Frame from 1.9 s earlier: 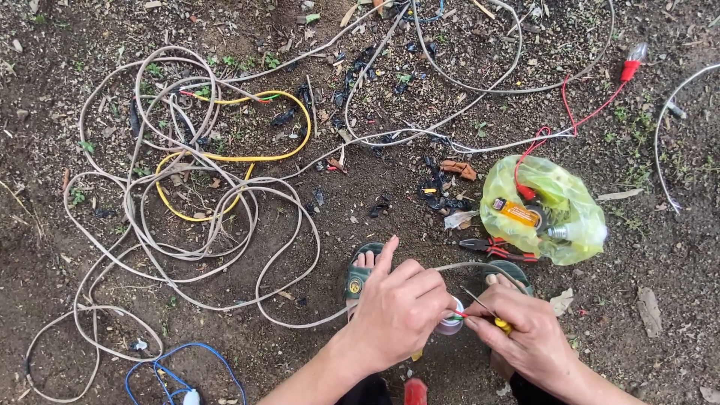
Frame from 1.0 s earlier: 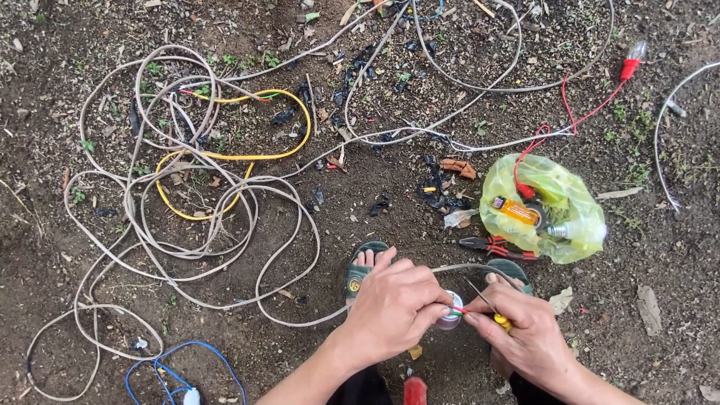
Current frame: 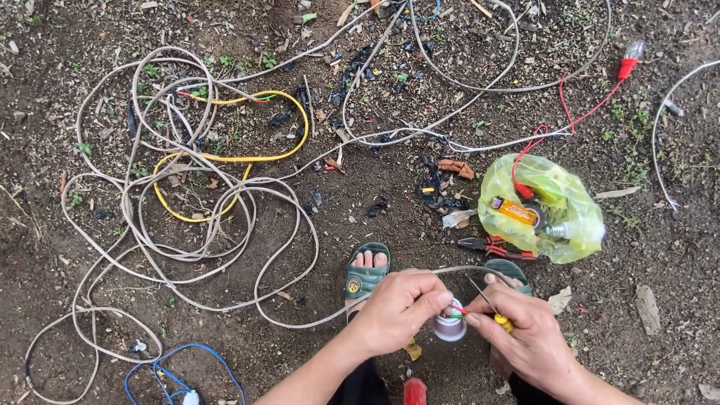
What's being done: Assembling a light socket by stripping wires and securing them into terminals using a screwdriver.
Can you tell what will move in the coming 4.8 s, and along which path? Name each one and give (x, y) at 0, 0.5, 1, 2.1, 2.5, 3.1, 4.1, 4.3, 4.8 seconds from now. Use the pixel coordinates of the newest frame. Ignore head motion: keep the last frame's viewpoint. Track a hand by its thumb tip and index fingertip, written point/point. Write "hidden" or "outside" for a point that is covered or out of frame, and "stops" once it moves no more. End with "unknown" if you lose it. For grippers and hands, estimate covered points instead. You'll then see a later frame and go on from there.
white round light socket: (449, 323) (450, 322) (451, 330) (456, 330) (459, 325) (457, 311) (455, 302) (470, 306) outside
yellow-handled screwdriver: (499, 317) (507, 311) (505, 316) (511, 313) (510, 314) (502, 314) (514, 308) (537, 315) outside
grey cable with red and green wire ends: (466, 315) (472, 312) (469, 318) (477, 317) (475, 316) (468, 311) (475, 301) (491, 307) outside
left hand: (451, 294)/(445, 306) (456, 295)/(455, 295) (453, 304)/(451, 305) (458, 295)/(460, 299) (458, 297)/(454, 304) (455, 309)/(450, 302) (459, 328)/(461, 272) (470, 330)/(479, 287) outside
right hand: (468, 319)/(469, 318) (476, 314)/(476, 323) (475, 320)/(477, 328) (481, 316)/(484, 326) (480, 317)/(483, 324) (476, 315)/(475, 314) (484, 307)/(480, 306) (499, 315)/(490, 310) outside

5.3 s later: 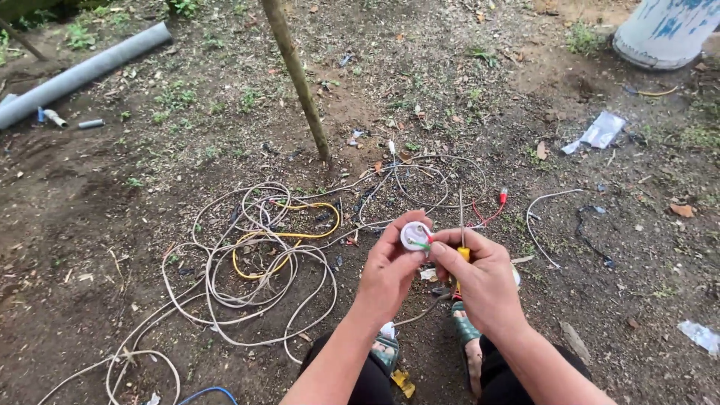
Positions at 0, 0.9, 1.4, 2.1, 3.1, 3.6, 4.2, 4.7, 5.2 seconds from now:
white round light socket: (415, 236) (432, 223) (428, 228) (428, 232) (430, 232) (428, 228) (427, 222) (415, 234) (416, 237)
yellow-handled screwdriver: (462, 252) (471, 241) (465, 241) (469, 242) (468, 237) (468, 239) (460, 246) stops
grey cable with red and green wire ends: (430, 244) (448, 232) (444, 237) (446, 242) (446, 244) (442, 237) (440, 239) (432, 239) (433, 239)
left hand: (425, 255)/(424, 219) (436, 239)/(439, 210) (429, 246)/(436, 218) (427, 248)/(436, 220) (428, 245)/(441, 223) (430, 244)/(432, 214) (438, 230)/(436, 228) (427, 228)/(427, 227) (429, 231)/(433, 228)
right hand: (431, 246)/(428, 243) (456, 230)/(452, 221) (457, 236)/(447, 227) (459, 243)/(447, 237) (446, 237)/(441, 239) (446, 237)/(446, 241) (440, 242)/(446, 244) (434, 246)/(424, 244) (435, 247)/(431, 248)

